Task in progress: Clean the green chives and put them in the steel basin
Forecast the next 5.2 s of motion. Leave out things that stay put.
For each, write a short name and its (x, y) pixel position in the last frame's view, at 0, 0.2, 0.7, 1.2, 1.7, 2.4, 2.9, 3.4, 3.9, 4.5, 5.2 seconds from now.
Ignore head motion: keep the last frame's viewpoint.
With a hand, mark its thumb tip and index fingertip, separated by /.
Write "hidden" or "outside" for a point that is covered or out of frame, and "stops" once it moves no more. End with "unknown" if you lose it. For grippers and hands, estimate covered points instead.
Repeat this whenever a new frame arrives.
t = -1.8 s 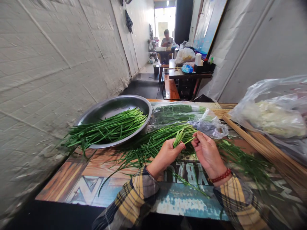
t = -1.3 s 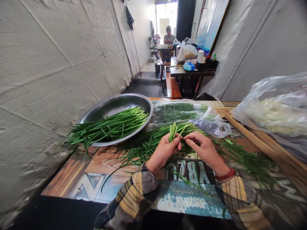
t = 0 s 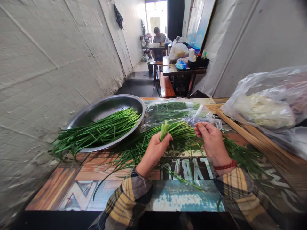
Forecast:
small bunch of green chives: (164, 132) (155, 129) (172, 136) (156, 130) (157, 130) (173, 139) (172, 137) (172, 137) (175, 137) (172, 137) (167, 134)
left hand: (172, 135)/(172, 141) (160, 130)/(161, 135) (175, 139)/(176, 144) (165, 130)/(168, 133) (167, 131)/(169, 133) (181, 142)/(180, 148) (181, 142)/(179, 148) (180, 141)/(179, 149) (179, 140)/(176, 148) (178, 140)/(177, 147) (175, 137)/(173, 144)
right hand: (198, 125)/(194, 127) (198, 124)/(195, 126) (193, 133)/(189, 131) (191, 130)/(191, 132) (191, 131)/(190, 136) (186, 133)/(185, 137) (181, 137)/(180, 137) (178, 141)/(179, 137) (184, 139)/(182, 132) (180, 141)/(178, 140) (198, 125)/(197, 129)

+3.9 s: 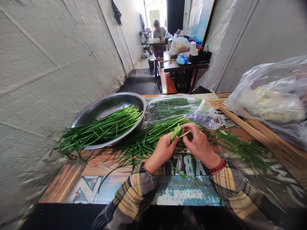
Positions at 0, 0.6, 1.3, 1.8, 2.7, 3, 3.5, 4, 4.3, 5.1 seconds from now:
small bunch of green chives: (176, 134) (173, 133) (168, 131) (169, 132) (157, 126) (167, 130) (160, 126) (165, 128) (156, 127) (170, 133)
left hand: (180, 136)/(177, 145) (179, 136)/(178, 143) (176, 134)/(174, 140) (179, 135)/(176, 139) (167, 127)/(169, 132) (177, 133)/(179, 135) (166, 128)/(167, 132) (171, 130)/(172, 134) (167, 128)/(171, 129) (179, 136)/(177, 143)
right hand: (185, 135)/(183, 128) (182, 137)/(179, 136) (199, 121)/(198, 124) (179, 137)/(179, 137) (193, 126)/(190, 127) (187, 131)/(184, 132) (198, 123)/(195, 125) (192, 131)/(191, 133) (187, 133)/(186, 136) (200, 121)/(198, 127)

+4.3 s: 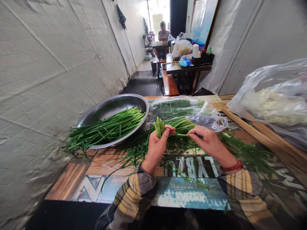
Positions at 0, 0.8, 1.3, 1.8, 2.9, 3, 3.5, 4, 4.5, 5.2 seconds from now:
small bunch of green chives: (159, 128) (173, 134) (174, 135) (173, 133) (172, 133) (173, 134) (168, 131) (154, 131) (169, 131) (164, 129)
left hand: (170, 129)/(174, 131) (182, 137)/(180, 145) (182, 138)/(180, 146) (182, 137)/(181, 144) (182, 137)/(181, 143) (182, 138)/(181, 144) (179, 134)/(182, 139) (159, 129)/(159, 128) (177, 133)/(178, 136) (174, 130)/(174, 134)
right hand: (190, 135)/(188, 138) (203, 123)/(200, 129) (189, 135)/(188, 132) (193, 127)/(192, 131) (188, 134)/(188, 136) (185, 137)/(184, 134) (190, 131)/(186, 130) (203, 124)/(199, 125) (198, 140)/(201, 142) (197, 131)/(194, 134)

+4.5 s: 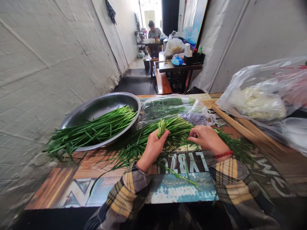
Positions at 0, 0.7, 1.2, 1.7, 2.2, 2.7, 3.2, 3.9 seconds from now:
small bunch of green chives: (161, 129) (155, 128) (156, 128) (152, 127) (161, 130) (163, 130) (154, 128) (162, 130)
left hand: (169, 131)/(170, 135) (166, 129)/(166, 132) (166, 130)/(167, 132) (163, 128)/(163, 131) (169, 135)/(169, 137) (165, 135)/(165, 139) (163, 130)/(163, 129) (168, 133)/(168, 136)
right hand: (189, 137)/(192, 139) (188, 128)/(185, 131) (185, 134)/(181, 135) (185, 136)/(182, 140) (189, 131)/(186, 133) (189, 130)/(187, 134) (189, 129)/(187, 131) (190, 139)/(193, 141)

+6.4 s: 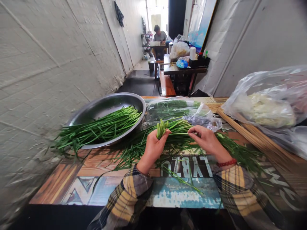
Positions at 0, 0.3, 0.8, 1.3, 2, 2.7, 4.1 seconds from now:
small bunch of green chives: (161, 130) (161, 130) (174, 137) (170, 135) (172, 136) hidden (171, 136)
left hand: (169, 131)/(171, 134) (169, 130)/(171, 133) (181, 142)/(180, 146) (177, 140)/(177, 146) (180, 141)/(180, 148) unknown
right hand: (190, 134)/(189, 135) (190, 133)/(190, 139) (187, 131)/(186, 139) (192, 129)/(190, 132) (189, 128)/(190, 131) (193, 140)/(194, 142) (194, 128)/(190, 128)

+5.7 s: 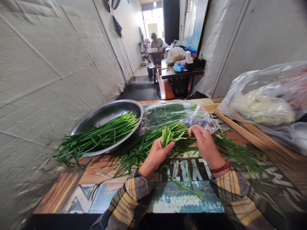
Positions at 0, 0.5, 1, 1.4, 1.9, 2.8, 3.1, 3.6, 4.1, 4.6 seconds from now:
small bunch of green chives: (166, 137) (167, 137) (166, 136) (166, 136) (167, 139) (167, 137) (170, 140) (169, 140) (174, 147) (173, 146)
left hand: (175, 142)/(173, 143) (176, 142)/(173, 145) (175, 141)/(173, 143) (176, 141)/(175, 145) (175, 142)/(175, 147) (175, 143)/(175, 149) (178, 147)/(177, 151) (177, 145)/(174, 150) (181, 154)/(177, 158) (181, 151)/(176, 156)
right hand: (192, 128)/(190, 135) (185, 132)/(184, 134) (182, 136)/(181, 138) (181, 136)/(181, 137) (188, 129)/(191, 133) (186, 132)/(185, 138) (184, 134)/(182, 131) (194, 128)/(187, 130) (185, 146)/(171, 131) (190, 140)/(174, 129)

